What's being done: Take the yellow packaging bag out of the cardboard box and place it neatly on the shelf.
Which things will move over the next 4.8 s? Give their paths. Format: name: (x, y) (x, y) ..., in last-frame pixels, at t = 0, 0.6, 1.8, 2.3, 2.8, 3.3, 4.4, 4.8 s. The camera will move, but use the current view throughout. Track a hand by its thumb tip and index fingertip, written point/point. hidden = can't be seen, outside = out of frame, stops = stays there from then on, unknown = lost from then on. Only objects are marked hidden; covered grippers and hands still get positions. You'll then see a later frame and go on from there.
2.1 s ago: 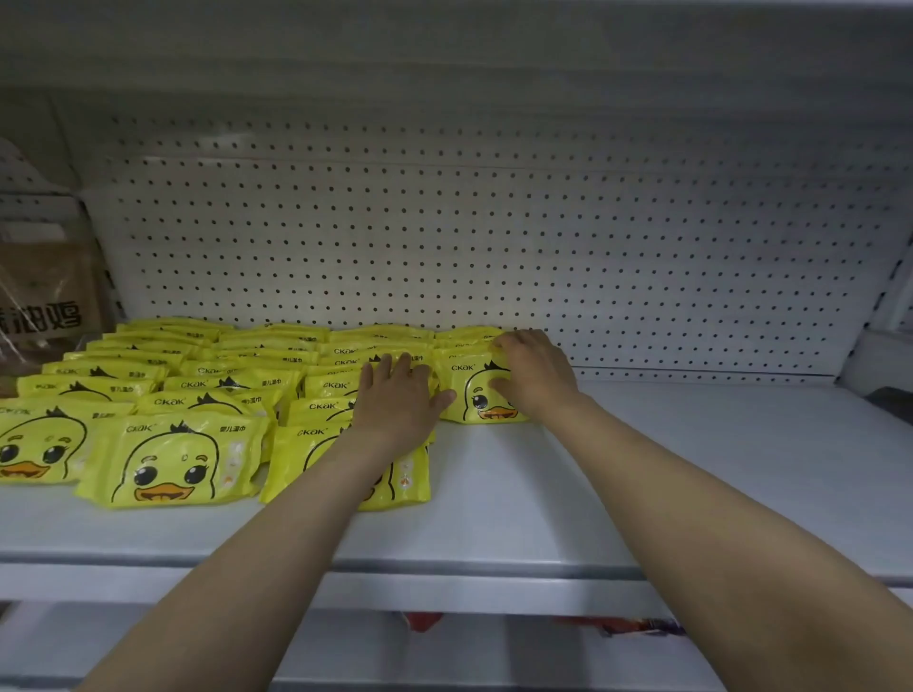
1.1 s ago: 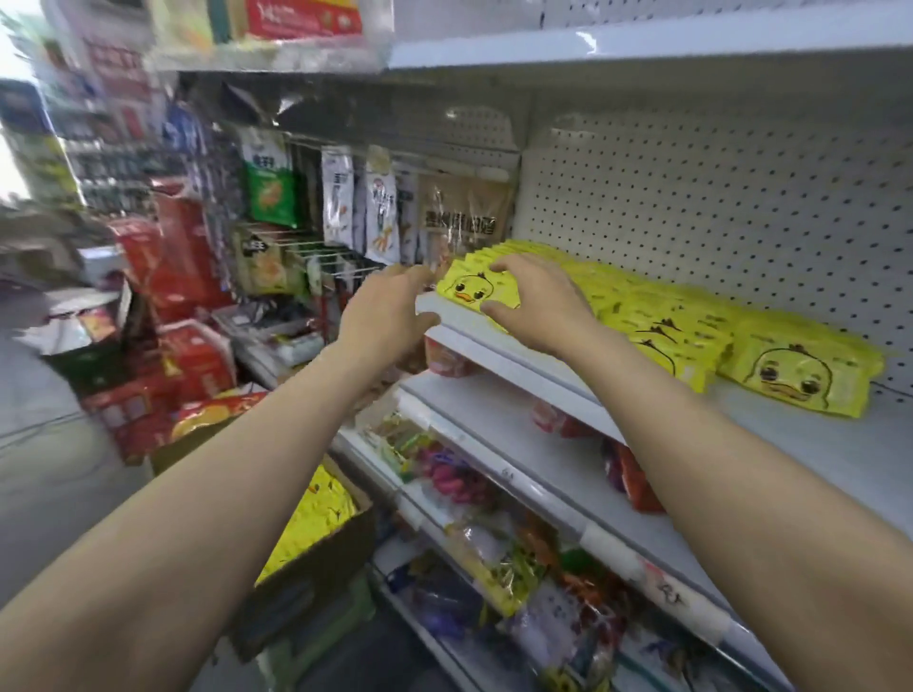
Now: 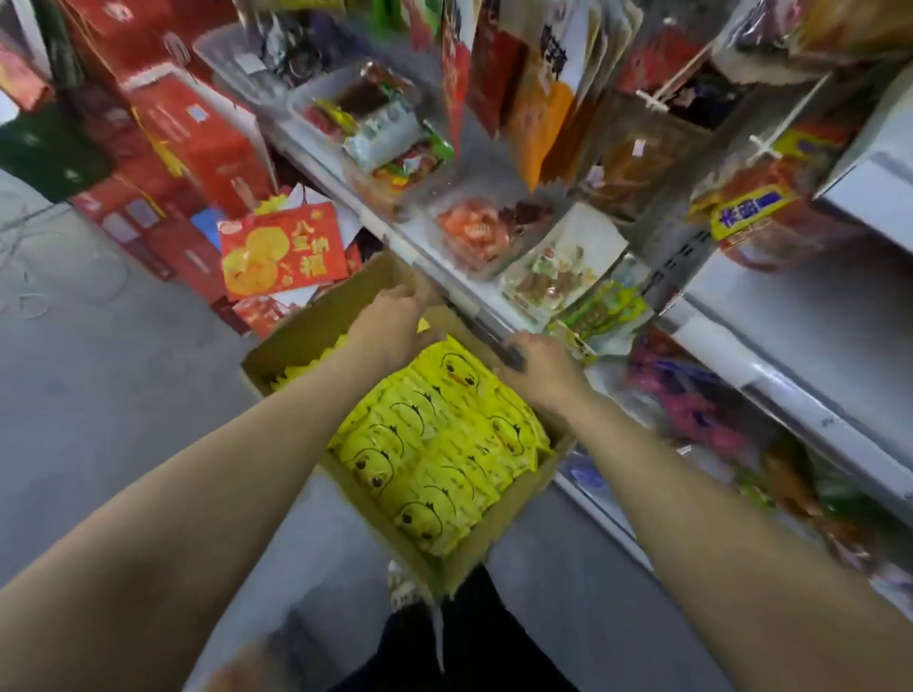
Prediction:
yellow duck-print pack: (459, 371) (467, 363) (456, 379) (670, 499) hidden hidden hidden hidden
yellow duck-print pack: (511, 432) (505, 411) (516, 419) (741, 527) outside hidden hidden hidden
left hand: (442, 336)/(434, 304) (463, 374)/(458, 343) (434, 353)/(425, 353) (629, 472)/(614, 417) outside outside outside outside
right hand: (496, 369)/(506, 351) (504, 425)/(515, 400) (539, 399)/(519, 401) (736, 541)/(680, 453) outside unknown

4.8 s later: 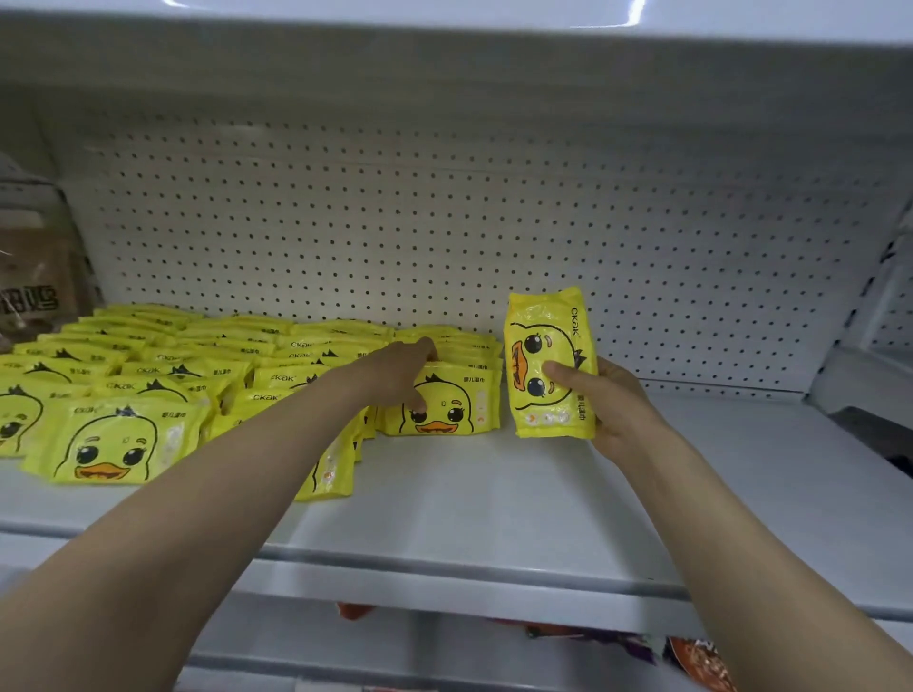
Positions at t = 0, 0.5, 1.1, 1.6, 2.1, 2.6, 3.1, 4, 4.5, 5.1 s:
yellow duck-print pack: (442, 401) (398, 390) (398, 390) hidden hidden hidden hidden hidden hidden hidden
yellow duck-print pack: (549, 364) (502, 353) (441, 415) (438, 412) (435, 406) (421, 405) (448, 394) stops
left hand: (426, 415)/(432, 361) (392, 393)/(376, 341) (370, 416)/(342, 393) (372, 428)/(346, 399) (369, 424)/(348, 395) (350, 436)/(322, 400) outside outside outside outside
right hand: (542, 372)/(544, 358) (491, 364)/(498, 346) (433, 422)/(429, 374) (422, 419)/(432, 365) (425, 418)/(435, 363) (412, 436)/(423, 382) (74, 529)/(103, 424) outside outside outside

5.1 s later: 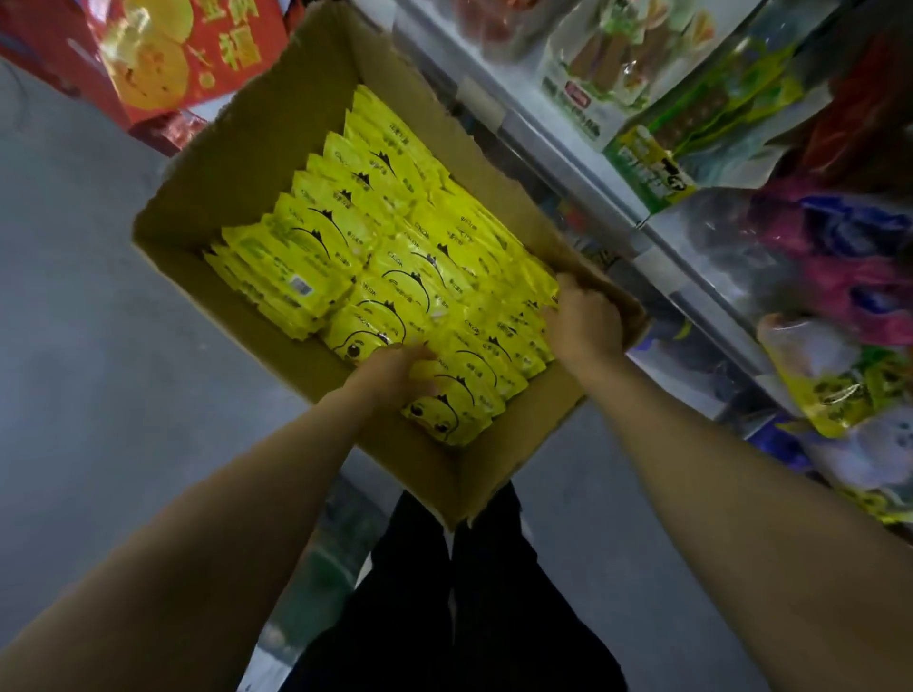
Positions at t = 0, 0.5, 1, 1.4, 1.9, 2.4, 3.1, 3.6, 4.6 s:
yellow duck-print pack: (439, 410) (445, 409) (439, 379) (464, 390) outside hidden hidden hidden hidden
yellow duck-print pack: (536, 290) (502, 302) (511, 286) (565, 284) (900, 312) outside hidden hidden outside
left hand: (439, 393)/(432, 357) (430, 410)/(421, 375) (438, 371)/(426, 367) (467, 376)/(454, 338) outside unknown
right hand: (544, 302)/(560, 288) (526, 285)/(515, 278) (537, 275)/(524, 275) (615, 337)/(602, 328) outside unknown

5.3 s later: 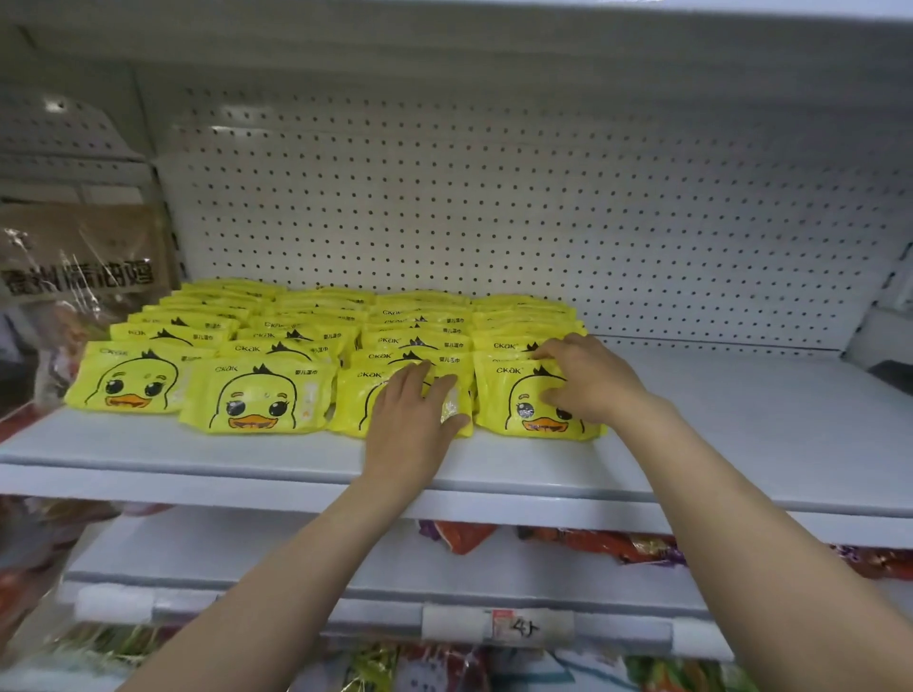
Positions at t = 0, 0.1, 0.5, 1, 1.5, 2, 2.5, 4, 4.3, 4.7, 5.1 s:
yellow duck-print pack: hidden hidden hidden hidden hidden hidden outside outside outside outside (318, 563)
left hand: (460, 422)/(445, 383) (459, 420)/(445, 383) (464, 416)/(443, 373) (245, 459)/(218, 378) outside outside outside outside outside outside outside
right hand: (545, 391)/(533, 349) (545, 392)/(535, 349) (546, 393)/(543, 343) (358, 417)/(356, 356) outside outside outside outside outside outside (292, 614)/(339, 536)

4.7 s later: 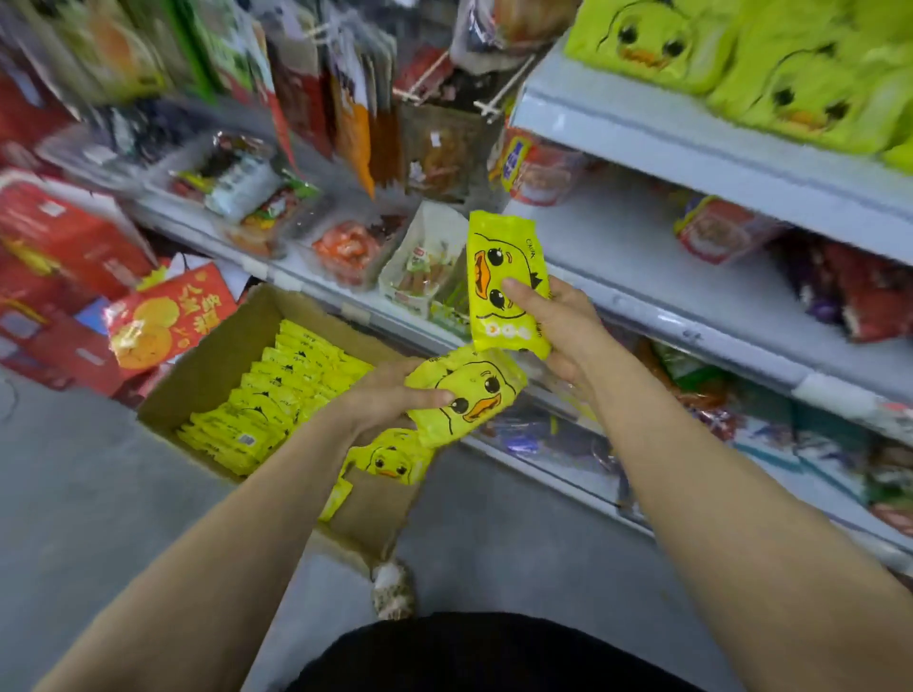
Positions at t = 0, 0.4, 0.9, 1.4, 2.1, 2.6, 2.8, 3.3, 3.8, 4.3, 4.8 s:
yellow duck-print pack: (464, 392) (864, 408) outside outside outside outside outside outside outside outside outside
yellow duck-print pack: (506, 282) outside outside outside outside outside outside hidden hidden hidden outside
left hand: (454, 396)/(452, 374) (842, 434)/(841, 382) outside outside outside outside outside outside outside outside outside
right hand: (501, 293)/(501, 286) outside outside outside outside outside outside outside outside outside outside

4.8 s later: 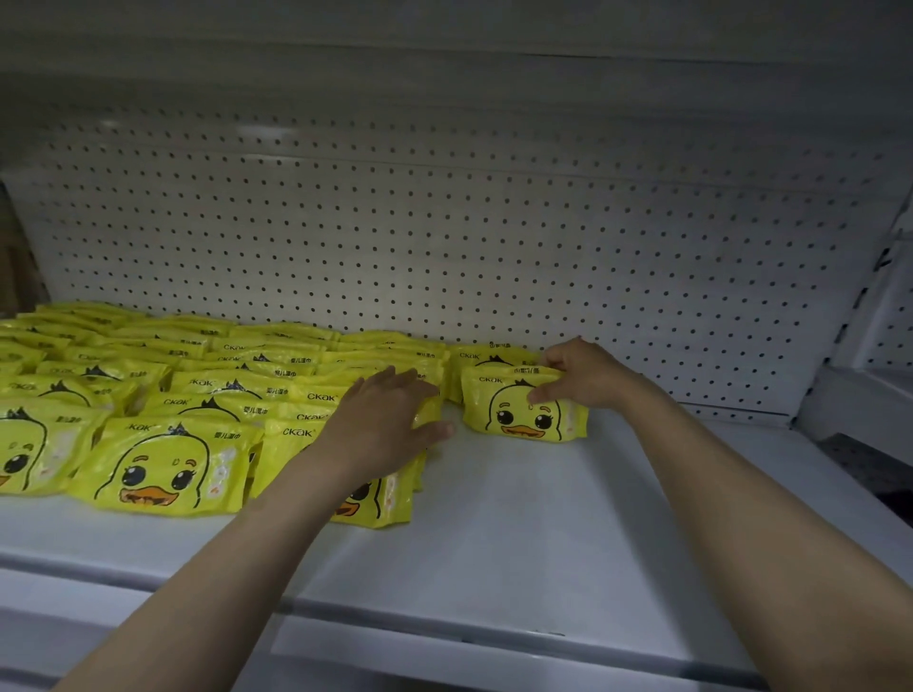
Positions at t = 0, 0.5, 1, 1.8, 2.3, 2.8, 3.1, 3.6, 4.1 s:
yellow duck-print pack: (524, 404) (502, 392) (496, 386) (518, 380) (518, 380) hidden hidden hidden hidden
left hand: (451, 422)/(439, 381) (448, 425)/(433, 388) (445, 424)/(432, 383) (128, 496)/(98, 428) unknown
right hand: (526, 403)/(535, 383) (501, 401)/(510, 353) (506, 395)/(517, 348) (244, 456)/(279, 370) outside unknown

